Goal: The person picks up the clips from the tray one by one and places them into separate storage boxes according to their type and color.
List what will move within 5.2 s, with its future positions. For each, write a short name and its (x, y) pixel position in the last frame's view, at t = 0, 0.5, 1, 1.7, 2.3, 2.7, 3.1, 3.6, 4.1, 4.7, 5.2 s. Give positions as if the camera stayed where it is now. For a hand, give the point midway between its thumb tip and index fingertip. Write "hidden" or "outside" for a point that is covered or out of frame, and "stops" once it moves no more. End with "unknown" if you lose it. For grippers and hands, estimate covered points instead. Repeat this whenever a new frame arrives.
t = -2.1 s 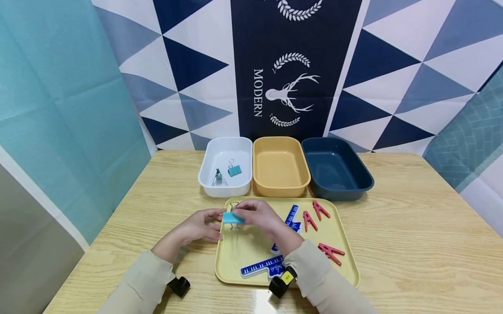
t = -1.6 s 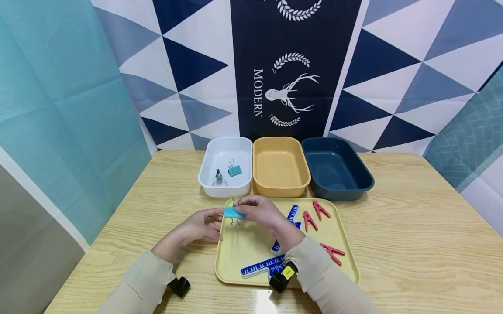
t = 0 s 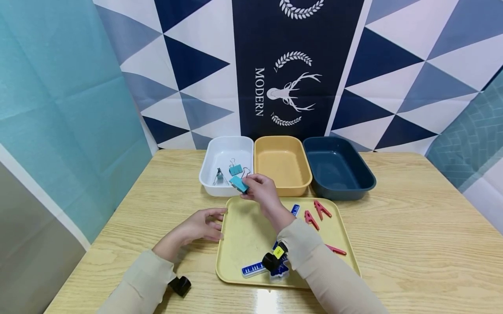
large teal binder clip: (239, 184) (238, 176) (237, 172) (230, 183) stops
right hand: (251, 180) (251, 174) (251, 171) (248, 165) (248, 167) (249, 171) (253, 177) (258, 180) (262, 182) (268, 187) (274, 191)

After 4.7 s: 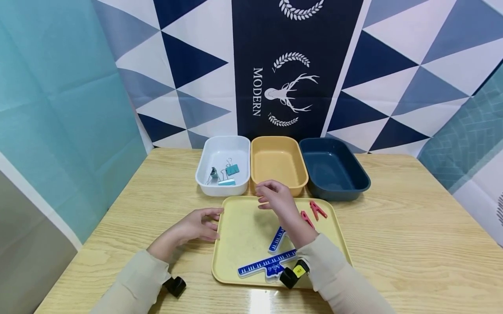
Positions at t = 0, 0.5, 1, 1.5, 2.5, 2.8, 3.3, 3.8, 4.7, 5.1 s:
blue piano-key music clip: (280, 234) (280, 234) (280, 234) (280, 234) (280, 234) (284, 229) (283, 227) (281, 218) (281, 207) (280, 205)
right hand: (265, 187) (272, 191) (282, 196) (287, 201) (295, 225) (295, 231) (295, 230) (296, 223) (296, 214) (294, 211)

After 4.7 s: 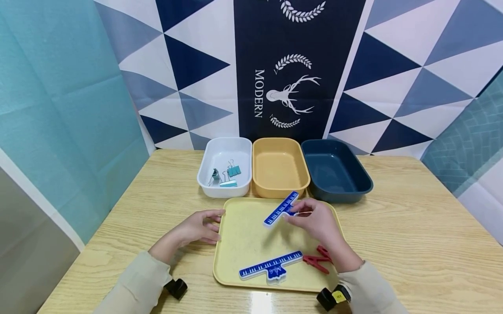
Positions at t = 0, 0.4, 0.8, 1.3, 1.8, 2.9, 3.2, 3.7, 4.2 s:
blue piano-key music clip: (282, 208) (281, 207) (283, 199) (283, 193) (282, 188) (282, 177) (282, 175) (282, 171) (280, 168)
right hand: (297, 215) (296, 213) (297, 205) (296, 200) (295, 194) (293, 183) (292, 181) (292, 176) (291, 174)

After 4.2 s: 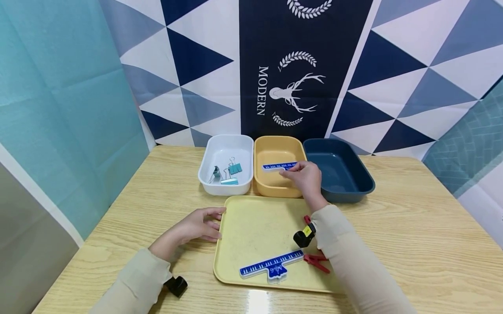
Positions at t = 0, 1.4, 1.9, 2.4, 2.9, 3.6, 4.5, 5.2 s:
blue piano-key music clip: (283, 167) (274, 172) stops
right hand: (294, 173) (297, 158) (299, 156) (300, 158) (299, 161) (294, 169) (288, 182) (285, 191)

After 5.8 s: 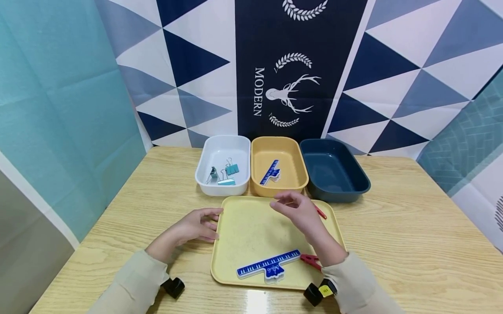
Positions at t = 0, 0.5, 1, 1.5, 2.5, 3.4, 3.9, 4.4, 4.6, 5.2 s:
blue piano-key music clip: (270, 263) (270, 263) (270, 263) (270, 263) (272, 248) (275, 228) (278, 213) (280, 204) (281, 201) (284, 191)
right hand: (282, 201) (280, 212) (278, 239) (280, 259) (283, 255) (285, 234) (288, 220) (290, 210) (291, 207) (294, 197)

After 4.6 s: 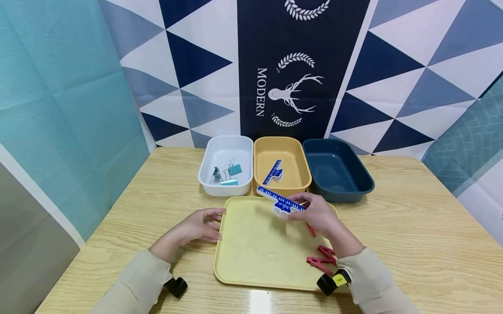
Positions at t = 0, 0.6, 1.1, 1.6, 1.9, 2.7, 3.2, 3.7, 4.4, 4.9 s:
blue piano-key music clip: (284, 201) (287, 191) (289, 182) (290, 174) (290, 169) (286, 159) (284, 159) (268, 163) stops
right hand: (294, 207) (297, 197) (298, 188) (302, 180) (301, 174) (297, 166) (298, 163) (299, 159) (300, 160) (303, 162)

